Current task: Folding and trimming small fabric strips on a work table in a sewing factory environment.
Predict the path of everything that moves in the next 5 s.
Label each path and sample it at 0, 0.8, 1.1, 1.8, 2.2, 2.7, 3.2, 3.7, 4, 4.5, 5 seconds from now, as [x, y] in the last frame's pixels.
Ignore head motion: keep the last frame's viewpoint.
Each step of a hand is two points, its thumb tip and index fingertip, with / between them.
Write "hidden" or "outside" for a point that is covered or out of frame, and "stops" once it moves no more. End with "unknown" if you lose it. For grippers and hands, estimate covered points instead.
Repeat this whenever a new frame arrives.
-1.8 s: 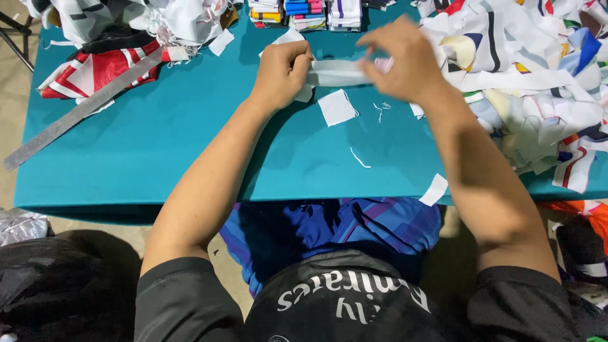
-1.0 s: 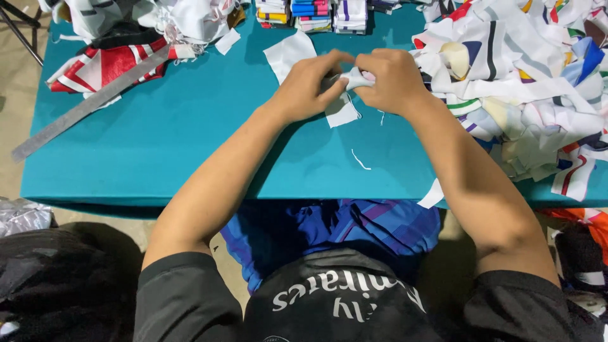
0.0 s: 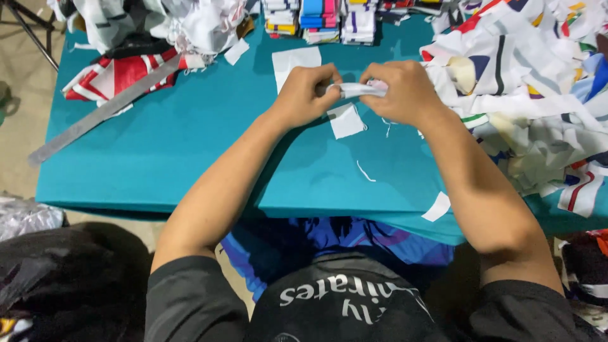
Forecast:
black and white striped fabric strip: [357, 89] [361, 84] [363, 82] [415, 77] [418, 94] [429, 83] [375, 81] [349, 54] [261, 64] [319, 105] [343, 85]
left hand: [337, 90]/[337, 91] [348, 86]/[339, 85] [340, 79]/[338, 81] [346, 87]/[341, 90] [352, 101]/[352, 87] [415, 95]/[420, 88] [296, 93]/[320, 66] [231, 59]/[233, 32] [258, 62]/[262, 38] [320, 99]/[307, 102] [322, 89]/[321, 87]
right hand: [365, 94]/[364, 85] [387, 71]/[380, 72] [388, 58]/[384, 55] [496, 65]/[511, 40] [472, 86]/[450, 66] [445, 86]/[449, 68] [449, 90]/[450, 71] [504, 70]/[502, 46] [471, 69]/[497, 48] [316, 119]/[310, 77] [338, 90]/[344, 83]

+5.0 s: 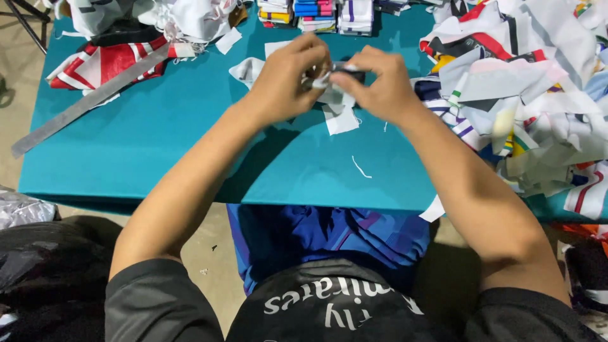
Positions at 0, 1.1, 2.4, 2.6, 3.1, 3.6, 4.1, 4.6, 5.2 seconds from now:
black and white striped fabric strip: [337, 76] [396, 66] [373, 52] [357, 89] [343, 70] [369, 81] [369, 78] [342, 69] [351, 79]
left hand: [315, 80]/[313, 76] [337, 70]/[337, 50] [341, 59]/[362, 91] [345, 59]/[345, 87] [332, 44]/[327, 53] [350, 71]/[341, 104] [362, 98]/[325, 107] [339, 53]/[333, 73] [332, 51]/[349, 39]
right hand: [332, 81]/[339, 74] [410, 19]/outside [365, 66]/[363, 4] [346, 86]/[355, 11] [345, 85]/[337, 84] [363, 57]/[353, 14] [367, 45]/[381, 33] [360, 46]/[359, 41] [339, 98]/[368, 106]

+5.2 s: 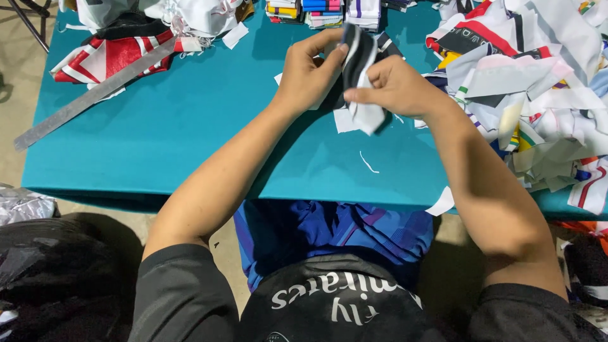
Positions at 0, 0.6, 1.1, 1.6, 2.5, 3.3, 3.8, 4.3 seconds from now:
black and white striped fabric strip: [359, 74] [366, 78] [357, 66] [358, 73] [372, 73] [374, 69] [368, 75] [345, 78]
left hand: [341, 46]/[358, 34] [356, 78]/[359, 70] [345, 53]/[344, 10] [344, 74]/[349, 6] [363, 61]/[362, 72] [353, 81]/[363, 88] [359, 54]/[362, 82] [356, 54]/[334, 58]
right hand: [347, 93]/[375, 101] [367, 43]/[365, 55] [361, 53]/[355, 38] [358, 56]/[359, 63] [381, 39]/[368, 30] [369, 50]/[374, 60] [365, 63]/[361, 85] [355, 59]/[374, 78]

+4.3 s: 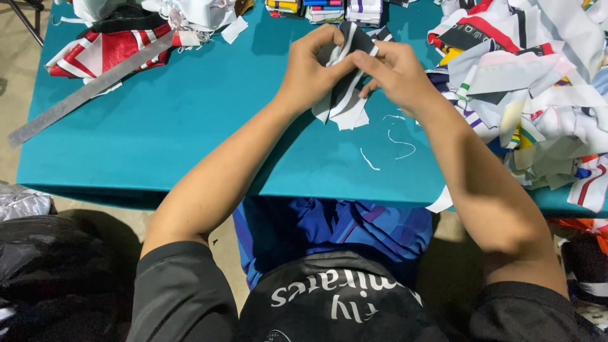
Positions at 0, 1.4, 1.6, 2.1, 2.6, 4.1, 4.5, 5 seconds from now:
black and white striped fabric strip: [347, 74] [376, 57] [367, 62] [354, 61] [365, 70] [371, 66] [359, 73] [366, 66]
left hand: [358, 50]/[336, 53] [361, 48]/[338, 73] [364, 57]/[351, 78] [356, 49]/[360, 69] [357, 86]/[359, 89] [356, 74]/[336, 74] [359, 83]/[354, 77] [355, 62]/[353, 59]
right hand: [356, 55]/[376, 74] [382, 32]/[374, 16] [371, 42]/[368, 27] [351, 67]/[352, 42] [383, 67]/[363, 26] [408, 36]/[409, 56] [362, 80]/[346, 38] [370, 60]/[372, 51]

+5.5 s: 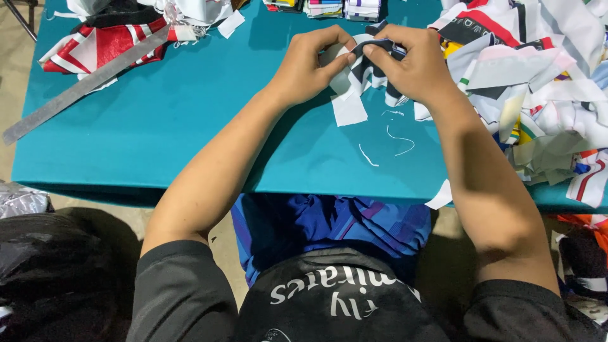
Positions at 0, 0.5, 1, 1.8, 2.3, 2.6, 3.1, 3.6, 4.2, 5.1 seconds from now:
black and white striped fabric strip: [367, 63] [360, 58] [370, 57] [378, 58] [336, 42] [358, 32] [346, 45] [378, 21] [375, 42] [344, 103]
left hand: [354, 53]/[352, 54] [337, 35]/[341, 42] [352, 54]/[353, 39] [366, 59]/[371, 26] unknown
right hand: [367, 47]/[368, 50] [365, 59]/[371, 50] [383, 25]/[377, 30] [376, 46]/[368, 33] [358, 75]/[362, 57] [372, 41]/[380, 42] [363, 63]/[359, 59] outside/[458, 3] [406, 20]/[392, 19] [455, 59]/[454, 34]

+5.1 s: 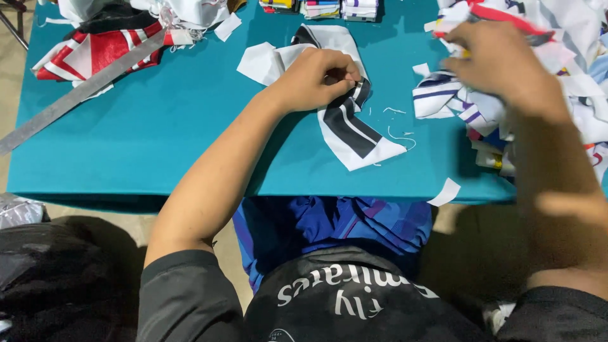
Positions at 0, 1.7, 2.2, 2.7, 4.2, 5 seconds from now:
black and white striped fabric strip: [342, 105] [339, 110] [342, 110] [342, 85] [386, 48] [368, 59]
yellow, purple and white fabric strip: hidden hidden [356, 45] hidden [428, 17] hidden
left hand: [351, 81]/[353, 85] [344, 116]/[350, 117] [352, 122]/[356, 115] [348, 74]/[342, 75] [349, 56]/[344, 54] [352, 57]/[350, 67]

